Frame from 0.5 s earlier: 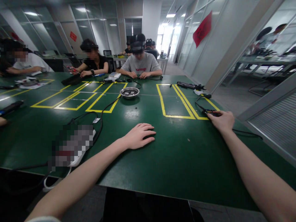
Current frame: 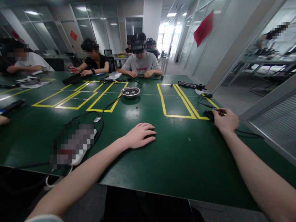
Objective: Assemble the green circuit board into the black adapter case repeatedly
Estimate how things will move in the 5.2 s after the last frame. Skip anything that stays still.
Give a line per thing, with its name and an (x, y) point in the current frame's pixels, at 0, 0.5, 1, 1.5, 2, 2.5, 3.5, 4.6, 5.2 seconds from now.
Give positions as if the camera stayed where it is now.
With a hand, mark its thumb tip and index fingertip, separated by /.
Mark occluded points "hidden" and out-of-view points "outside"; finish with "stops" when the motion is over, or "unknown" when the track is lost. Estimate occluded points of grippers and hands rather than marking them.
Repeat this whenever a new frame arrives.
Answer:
green circuit board with black power cords: (207, 114) (198, 115) (158, 143) (164, 135) (159, 136) (155, 135) stops
black adapter case base: (202, 116) (193, 116) (158, 139) stops
black adapter case lid: (200, 113) (191, 114) (151, 142) (155, 131) (155, 127) stops
left hand: (154, 140)/(156, 136) (155, 140)/(158, 135) (157, 151)/(156, 139) (154, 146)/(156, 133) (154, 144)/(157, 132) (154, 139)/(155, 133) (145, 135)/(145, 137) (147, 138)/(147, 138) (145, 136)/(143, 139)

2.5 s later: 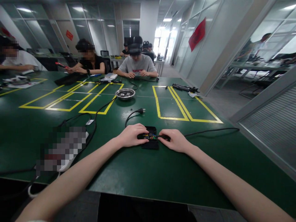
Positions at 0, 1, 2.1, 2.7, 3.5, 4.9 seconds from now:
black adapter case lid: (150, 129) (150, 129) (150, 129) (150, 129) (149, 129) (151, 137)
left hand: (148, 141)/(149, 135) (139, 138)/(139, 139) (141, 141)/(142, 140) (139, 139)/(137, 141) (142, 131)/(142, 129) (145, 139)/(144, 135)
right hand: (159, 139)/(160, 141) (160, 139)/(159, 140) (159, 140)/(159, 141) (159, 140)/(159, 143) (156, 131)/(155, 130) (158, 139)/(157, 139)

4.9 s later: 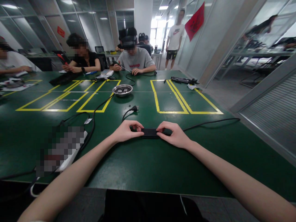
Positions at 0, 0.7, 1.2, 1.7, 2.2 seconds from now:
left hand: (144, 135)/(144, 131) (152, 141)/(141, 137) (151, 142)/(142, 137) (152, 140)/(144, 135) (148, 135)/(152, 128)
right hand: (157, 133)/(157, 134) (154, 141)/(152, 133) (152, 139)/(152, 134) (153, 136)/(147, 133) (158, 125)/(157, 128)

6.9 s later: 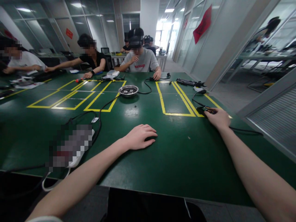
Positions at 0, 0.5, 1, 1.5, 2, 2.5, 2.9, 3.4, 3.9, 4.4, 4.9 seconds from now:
green circuit board with black power cords: hidden (163, 129) (162, 136) (158, 135) (157, 132) (157, 131) (157, 129) (156, 137) (157, 136) (157, 135) (157, 133)
left hand: (154, 141)/(157, 139) (155, 138)/(157, 129) (153, 144)/(157, 134) (152, 141)/(156, 131) (153, 135)/(155, 128) (151, 135)/(154, 128) (149, 129)/(151, 126) (146, 137)/(147, 137) (148, 136)/(151, 137) (147, 135)/(149, 136) (148, 133)/(147, 136)

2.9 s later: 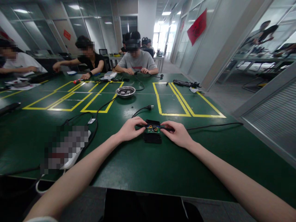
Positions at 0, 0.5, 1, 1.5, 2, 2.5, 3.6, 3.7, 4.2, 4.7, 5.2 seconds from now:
green circuit board with black power cords: (153, 129) (152, 137) (153, 136) (153, 135) (153, 133) (153, 134) (153, 134) (153, 134) (153, 134) hidden hidden
black adapter case lid: (153, 123) (153, 123) (153, 123) (153, 123) (153, 123) (153, 123) (153, 126) (153, 126) (153, 130) (154, 131) (154, 134)
left hand: (146, 129)/(148, 127) (143, 138)/(144, 138) (145, 136)/(147, 137) (144, 135)/(146, 136) (144, 133)/(144, 136) (144, 127)/(146, 126) (144, 126)/(145, 126) (144, 126)/(145, 126) (143, 129)/(144, 131) (150, 134)/(148, 131) (151, 143)/(150, 133)
right hand: (161, 130)/(159, 128) (160, 138)/(161, 139) (163, 137)/(164, 140) (163, 137)/(164, 139) (162, 135)/(161, 138) (160, 127)/(158, 125) (159, 127)/(161, 127) (159, 127)/(161, 127) (161, 132)/(162, 132) (156, 138)/(156, 133) (157, 139)/(156, 135)

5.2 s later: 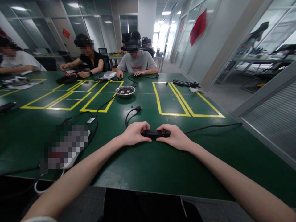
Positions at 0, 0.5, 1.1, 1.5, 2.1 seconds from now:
black adapter case base: (154, 137) (154, 135) (154, 136) (154, 134) (157, 131)
black adapter case lid: (154, 133) (154, 132) (154, 132) (154, 130) (157, 127)
left hand: (150, 142)/(149, 133) (155, 139)/(152, 132) (150, 140)/(153, 131) (151, 139)/(152, 130) (155, 135)/(155, 124)
right hand: (156, 139)/(156, 134) (153, 136)/(153, 134) (159, 138)/(151, 130) (155, 136)/(152, 130) (156, 134)/(155, 126)

